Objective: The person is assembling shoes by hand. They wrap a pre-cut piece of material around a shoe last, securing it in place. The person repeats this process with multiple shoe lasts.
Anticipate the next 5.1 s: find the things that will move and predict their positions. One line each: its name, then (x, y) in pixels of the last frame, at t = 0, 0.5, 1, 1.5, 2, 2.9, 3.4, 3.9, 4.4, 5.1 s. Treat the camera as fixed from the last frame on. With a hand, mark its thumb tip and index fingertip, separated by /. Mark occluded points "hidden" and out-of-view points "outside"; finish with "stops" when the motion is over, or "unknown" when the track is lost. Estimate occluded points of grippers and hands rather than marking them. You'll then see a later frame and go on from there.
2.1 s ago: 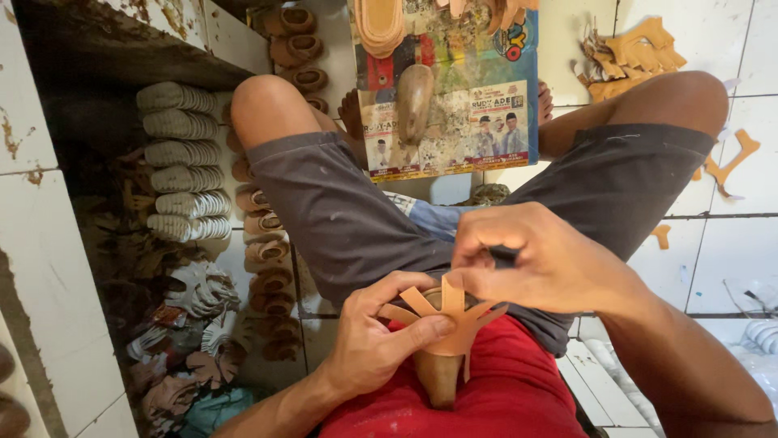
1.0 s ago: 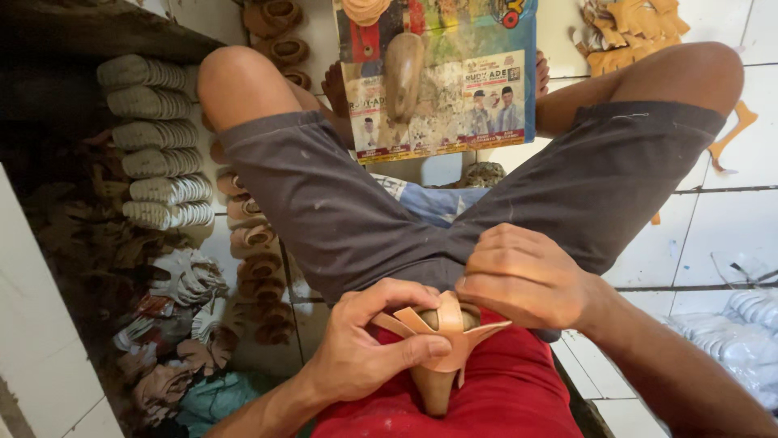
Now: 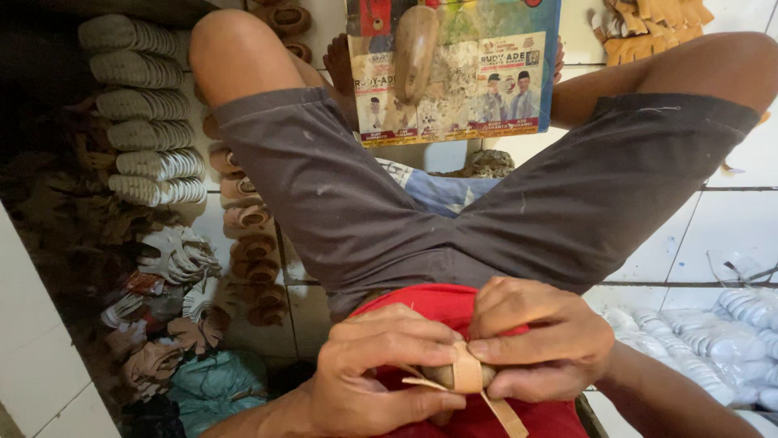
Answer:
wooden shoe last with tan slotted upper: (457, 377) (447, 370) (425, 334) (417, 342) (417, 351) (429, 372) (431, 345) (439, 341) (452, 337) (465, 360)
left hand: (453, 404)/(446, 353) (449, 387)/(439, 337) (405, 322)/(404, 276) (393, 333)/(391, 290) (392, 342)/(390, 308) (416, 371)/(412, 328) (422, 333)/(423, 292) (434, 326)/(415, 257) (427, 315)/(429, 295) (447, 323)/(503, 257)
right hand: (488, 392)/(477, 349) (477, 367)/(464, 336) (468, 304)/(453, 282) (454, 295)/(449, 296) (449, 301)/(448, 306) (454, 347)/(360, 267) (475, 300)/(473, 292) (459, 336)/(459, 294) (478, 320)/(475, 287) (499, 366)/(483, 310)

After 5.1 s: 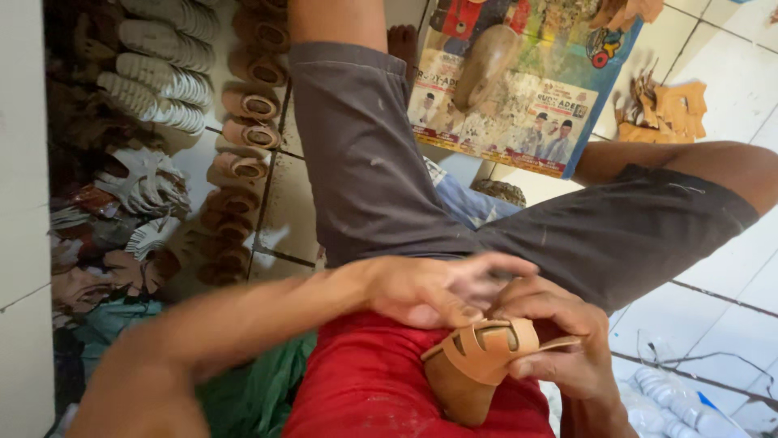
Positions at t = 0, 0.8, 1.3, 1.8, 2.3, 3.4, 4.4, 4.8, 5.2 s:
wooden shoe last with tan slotted upper: (474, 365) (455, 344) (457, 353) (476, 379) (466, 349) (473, 337) (543, 93) (537, 92) (548, 89)
tan Y-shaped heel strap: hidden hidden hidden hidden hidden hidden (576, 298) (548, 291) (647, 289)
left hand: (468, 325)/(525, 279) (451, 325)/(455, 286) (452, 341)/(463, 297) (474, 391)/(490, 340) (474, 303)/(469, 306) (478, 316)/(483, 284) (542, 121)/(552, 66) (510, 118)/(536, 65) (570, 177)/(574, 160)
right hand: (515, 377)/(503, 322) (510, 309)/(503, 288) (499, 308)/(488, 311) (526, 356)/(466, 231) (497, 352)/(527, 244) (493, 327)/(526, 230) (568, 262)/(565, 259) (511, 266)/(516, 270) (628, 294)/(630, 285)

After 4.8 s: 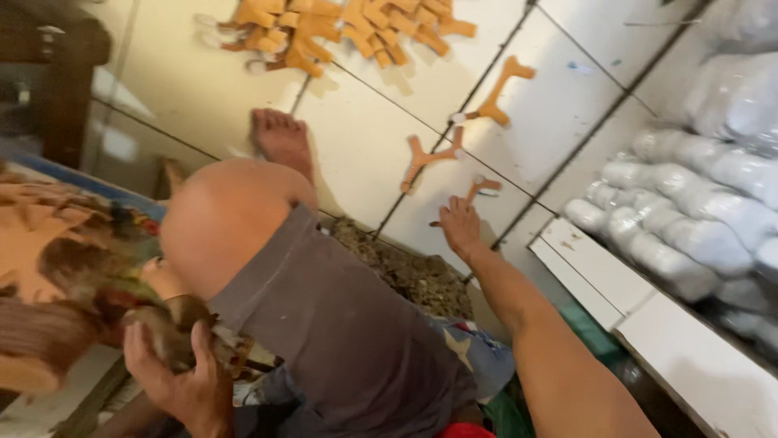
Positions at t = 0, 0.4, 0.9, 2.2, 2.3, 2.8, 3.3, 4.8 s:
wooden shoe last with tan slotted upper: (170, 310) (172, 287) (172, 287) (172, 287) (168, 281) (149, 373) outside outside
tan Y-shaped heel strap: (475, 191) (455, 170) outside (221, 402) (231, 398) (218, 330) (182, 347) (190, 435)
left hand: (200, 328)/(136, 325) (232, 351)/(221, 331) outside (188, 356)/(125, 347) (189, 300)/(97, 312) outside/(107, 374) outside outside
right hand: (434, 218)/(442, 210) (461, 184)/(457, 166) outside (275, 400)/(263, 391) (289, 391)/(281, 388) (277, 320)/(272, 320) (246, 334)/(239, 331) (261, 437)/(226, 410)

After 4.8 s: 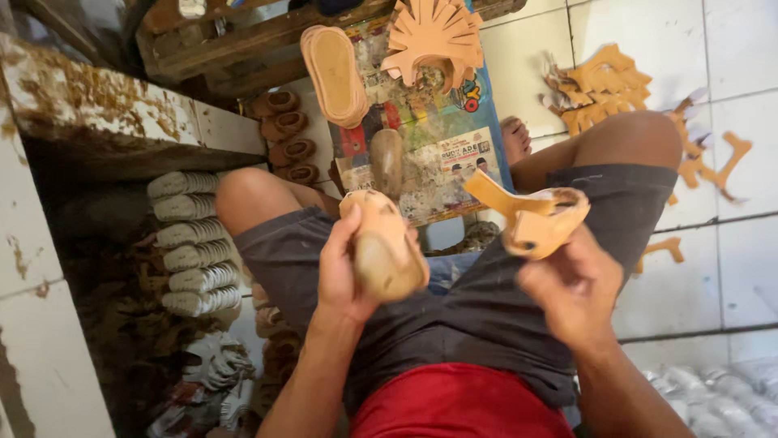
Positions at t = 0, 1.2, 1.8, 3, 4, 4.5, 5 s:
wooden shoe last with tan slotted upper: (383, 247) (427, 217) (440, 221) (434, 236) (436, 229) (466, 161) (485, 136)
tan Y-shaped heel strap: (537, 217) (460, 234) (479, 233) (472, 246) (469, 239) (482, 194) (485, 182)
left hand: (355, 212)/(395, 209) (428, 230)/(417, 191) (461, 259)/(436, 207) (447, 271)/(416, 215) (444, 256)/(430, 215) (478, 209)/(456, 194) (480, 201)/(456, 188)
right hand: (528, 267)/(533, 230) (465, 261)/(477, 216) (472, 263)/(492, 224) (474, 273)/(484, 243) (465, 272)/(480, 226) (517, 195)/(502, 178) (515, 185)/(505, 187)

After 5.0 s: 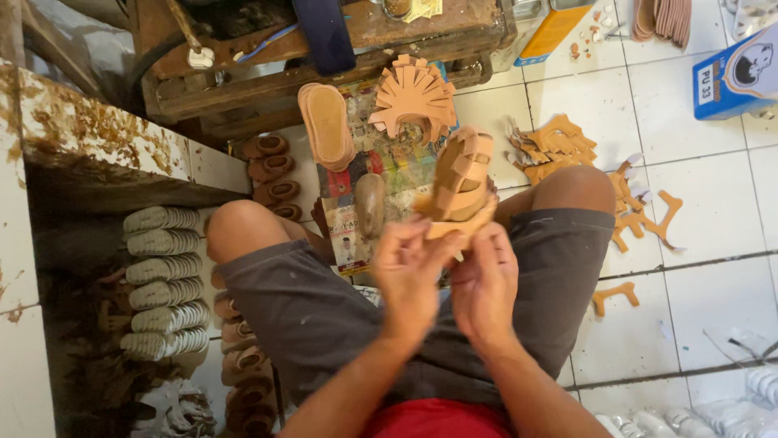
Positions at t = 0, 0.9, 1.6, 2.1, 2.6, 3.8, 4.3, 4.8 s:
wooden shoe last with tan slotted upper: (459, 185) (288, 275) (285, 276) (304, 285) (321, 293) (339, 238) (321, 268) (298, 263)
tan Y-shaped heel strap: (459, 225) (278, 267) (276, 265) (286, 295) (295, 297) (338, 239) (328, 303) (271, 273)
left hand: (456, 241)/(434, 229) (292, 281)/(278, 276) (288, 277)/(276, 272) (302, 317)/(288, 303) (306, 326)/(293, 312) (274, 294)/(322, 270) (300, 295)/(340, 280) (293, 299)/(270, 291)
right hand: (485, 229)/(477, 230) (295, 273)/(293, 264) (287, 270)/(288, 262) (300, 304)/(280, 235) (307, 281)/(299, 273) (315, 204)/(309, 218) (296, 262)/(338, 233) (306, 279)/(278, 233)

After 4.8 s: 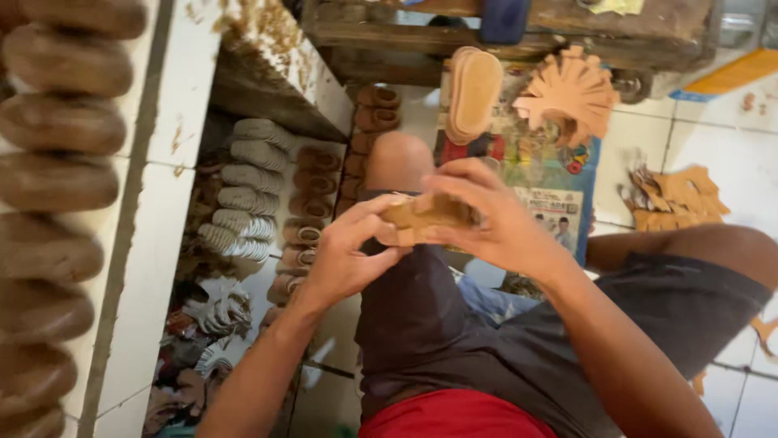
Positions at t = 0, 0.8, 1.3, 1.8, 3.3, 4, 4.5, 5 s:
wooden shoe last with tan slotted upper: (428, 219) (413, 233) (429, 237) (458, 186) (487, 325) (483, 338) stops
tan Y-shaped heel strap: (399, 219) (392, 232) (407, 232) (429, 223) (484, 354) (481, 362) (487, 371) (483, 370)
left hand: (402, 251)/(387, 235) (400, 255)/(386, 240) (404, 257)/(395, 245) (449, 232)/(406, 217) (480, 301)/(494, 292) (480, 316)/(489, 310) (492, 325)/(493, 311) (491, 324)/(492, 312)
right hand: (434, 238)/(429, 183) (413, 222)/(404, 208) (423, 224)/(408, 179) (507, 210)/(512, 167) (513, 298)/(491, 272) (504, 320)/(492, 301) (502, 323)/(499, 310) (498, 324)/(495, 311)

